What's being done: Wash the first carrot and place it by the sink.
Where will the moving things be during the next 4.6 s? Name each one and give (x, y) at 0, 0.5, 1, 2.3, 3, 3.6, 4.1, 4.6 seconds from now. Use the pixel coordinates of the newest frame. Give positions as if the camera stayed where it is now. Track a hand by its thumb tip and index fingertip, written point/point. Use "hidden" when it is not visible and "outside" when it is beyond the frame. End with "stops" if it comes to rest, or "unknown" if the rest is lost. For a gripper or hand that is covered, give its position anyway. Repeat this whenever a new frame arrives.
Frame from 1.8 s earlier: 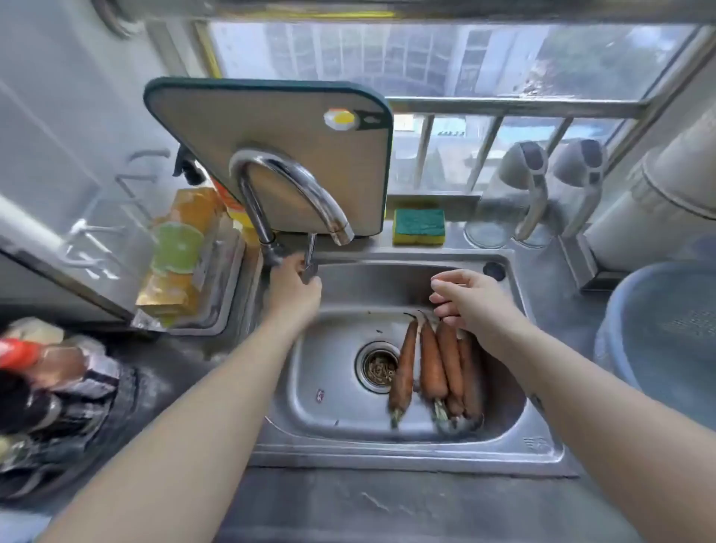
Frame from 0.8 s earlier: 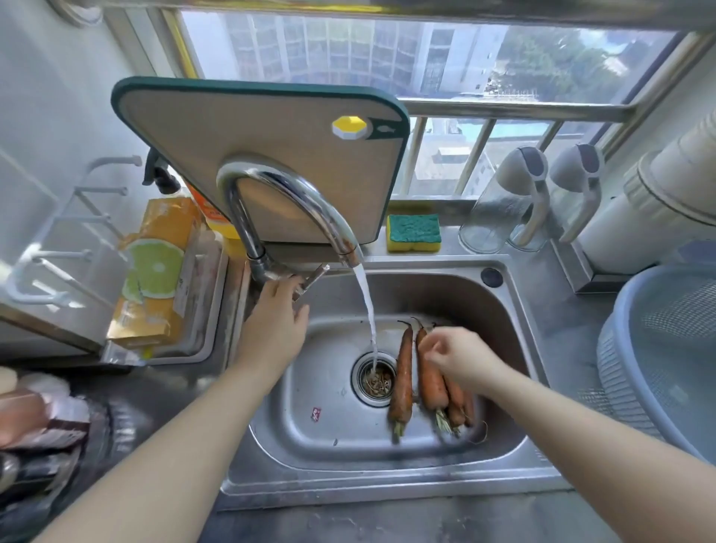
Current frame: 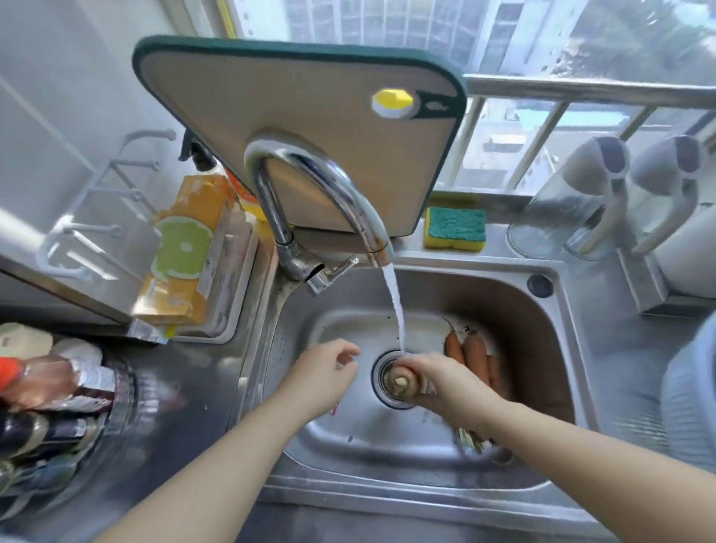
orange carrot with stem: (405, 381) (403, 357) (394, 351) (392, 372) (422, 355) (421, 362) (413, 367) (424, 353)
left hand: (353, 358)/(362, 348) (395, 318)/(419, 326) (382, 327)/(403, 362) (373, 308)/(414, 324) (418, 313)/(393, 294) (403, 305)/(388, 301) (364, 281)/(394, 294) (391, 299)/(400, 300)
right hand: (402, 393)/(392, 368) (395, 314)/(396, 311) (390, 298)/(380, 312) (374, 320)/(378, 288) (420, 377)/(437, 374) (416, 391)/(426, 388) (387, 369)/(404, 387) (409, 368)/(428, 358)

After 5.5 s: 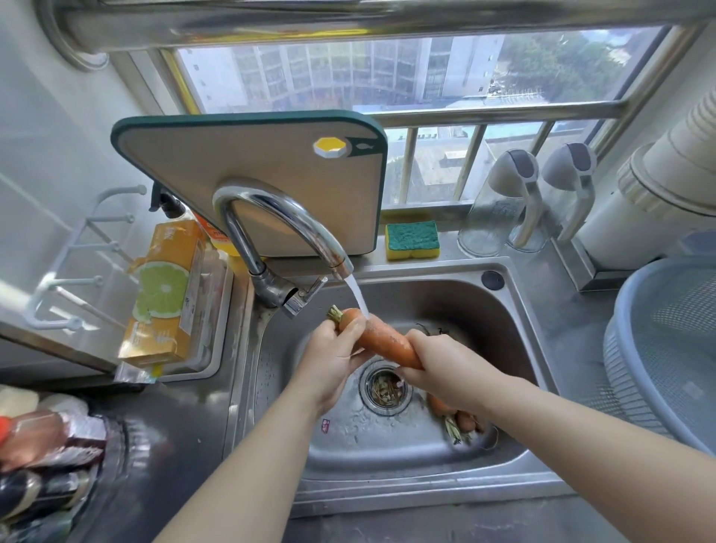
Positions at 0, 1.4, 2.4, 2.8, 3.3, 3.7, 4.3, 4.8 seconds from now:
orange carrot with stem: (398, 349) (398, 347) (396, 350) (388, 357) (385, 335) (381, 335) (371, 353) (351, 365)
left hand: (362, 317)/(368, 315) (379, 316)/(324, 295) (362, 310)/(355, 306) (361, 317)/(330, 286) (345, 316)/(344, 301) (384, 353)/(375, 334) (369, 342)/(362, 392) (364, 351)/(351, 396)
right hand: (396, 365)/(409, 353) (382, 350)/(401, 352) (379, 331)/(391, 358) (367, 317)/(363, 364) (389, 329)/(405, 349) (399, 302)/(403, 315) (370, 324)/(367, 329) (368, 318)/(357, 327)

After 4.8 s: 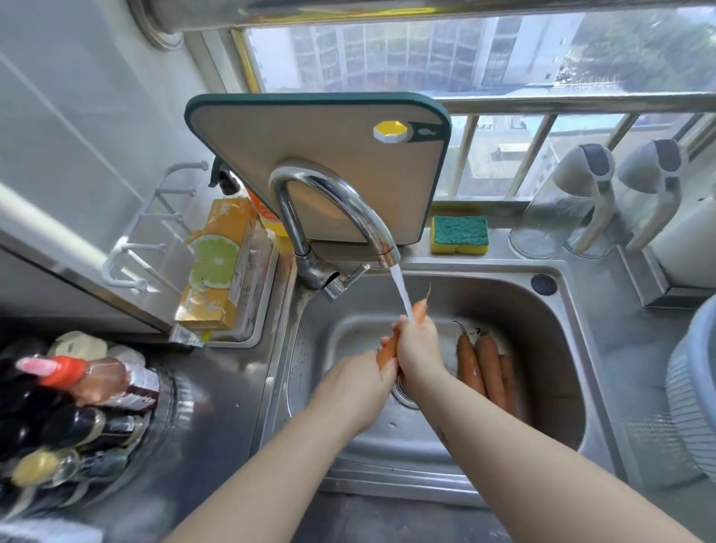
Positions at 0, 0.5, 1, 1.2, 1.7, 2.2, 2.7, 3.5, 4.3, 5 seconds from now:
orange carrot with stem: (386, 354) (386, 369) (383, 372) (389, 368) (394, 359) (392, 354) (390, 356) (395, 345) (373, 378) (351, 385)
left hand: (401, 342)/(383, 385) (393, 378)/(393, 382) (395, 394)/(391, 386) (391, 388)/(385, 380) (394, 371)/(384, 350) (392, 368)/(378, 350) (400, 365)/(385, 348) (404, 354)/(390, 338) (408, 334)/(392, 379) (375, 356)/(355, 394)
right hand: (406, 310)/(395, 317) (397, 325)/(408, 313) (399, 307)/(392, 311) (401, 318)/(400, 312) (412, 313)/(407, 311) (405, 313)/(405, 312) (403, 319)/(402, 319) (420, 295)/(408, 309) (420, 296)/(405, 311) (398, 305)/(385, 307)

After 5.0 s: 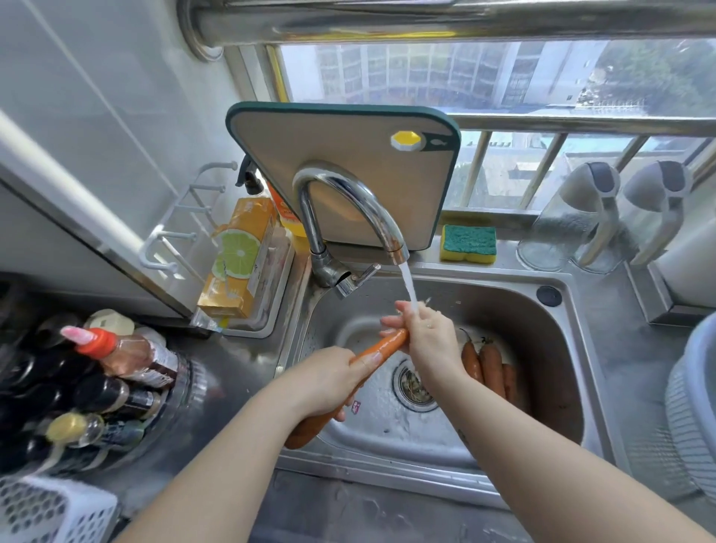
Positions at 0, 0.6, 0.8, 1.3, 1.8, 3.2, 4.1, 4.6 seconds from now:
orange carrot with stem: (356, 375) (377, 369) (402, 338) (437, 330) (455, 328) (457, 341) (429, 331) (457, 346)
left hand: (380, 348)/(360, 384) (401, 331)/(400, 366) (417, 349)/(416, 329) (427, 317)/(404, 340) (425, 318)/(430, 309) (424, 308)/(377, 281) (388, 280)/(350, 270) (422, 292)/(426, 293)
right hand: (405, 304)/(392, 305) (411, 315)/(402, 319) (433, 291)/(431, 303) (447, 332)/(452, 281) (449, 334)/(484, 345) (447, 350)/(466, 339) (412, 332)/(435, 323) (441, 319)/(436, 362)

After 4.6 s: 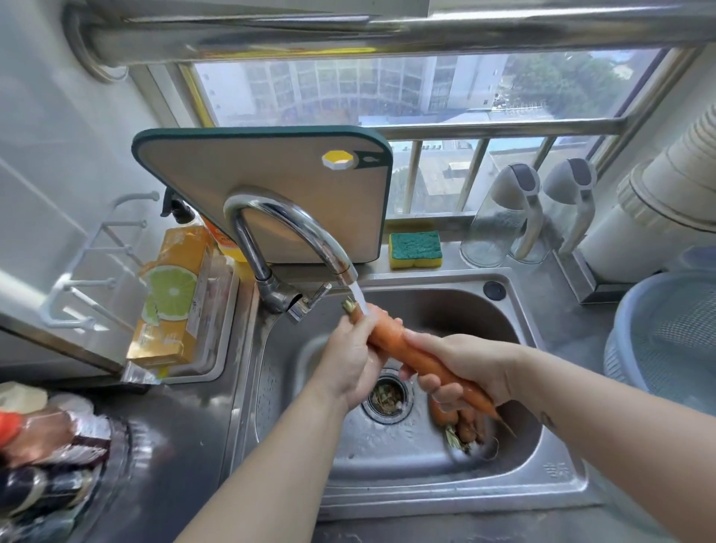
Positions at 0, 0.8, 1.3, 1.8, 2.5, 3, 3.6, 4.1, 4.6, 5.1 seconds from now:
orange carrot with stem: (417, 357) (407, 359) (406, 361) (399, 358) (399, 355) (407, 346) (407, 341) (415, 344) (409, 323) (411, 342)
left hand: (376, 308)/(381, 308) (403, 341)/(364, 312) (404, 347)/(335, 302) (345, 304)/(362, 303) (345, 311)/(319, 307) (353, 314)/(363, 315) (350, 306)/(366, 320) (359, 307)/(376, 305) (354, 310)/(366, 305) (365, 305)/(367, 299)
right hand: (399, 333)/(400, 377) (401, 377)/(409, 378) (402, 382)/(410, 381) (400, 370)/(404, 361) (387, 361)/(395, 342) (394, 353)/(390, 322) (409, 356)/(400, 322) (396, 360)/(408, 345) (419, 325)/(399, 305) (402, 354)/(407, 341)

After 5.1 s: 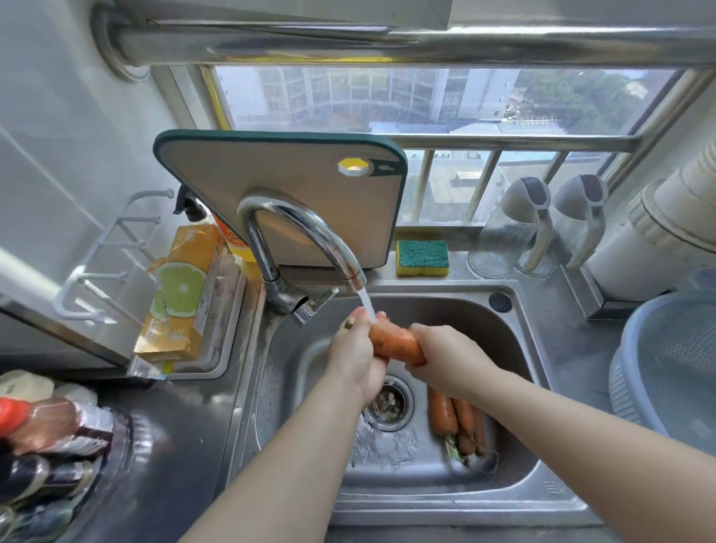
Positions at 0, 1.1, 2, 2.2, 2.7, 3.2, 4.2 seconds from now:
orange carrot with stem: (415, 349) (405, 356) (376, 333) (355, 336) (434, 332) (408, 330) (394, 323)
left hand: (372, 310)/(373, 305) (366, 318)/(366, 299) (329, 330)/(324, 314) (302, 324)/(296, 306) (372, 318)/(380, 310) (372, 333)/(369, 303) (344, 346)/(351, 335)
right hand: (406, 361)/(411, 349) (387, 364)/(389, 337) (401, 347)/(401, 329) (380, 358)/(378, 333) (466, 350)/(463, 328) (440, 343)/(432, 323) (437, 280)/(441, 278)

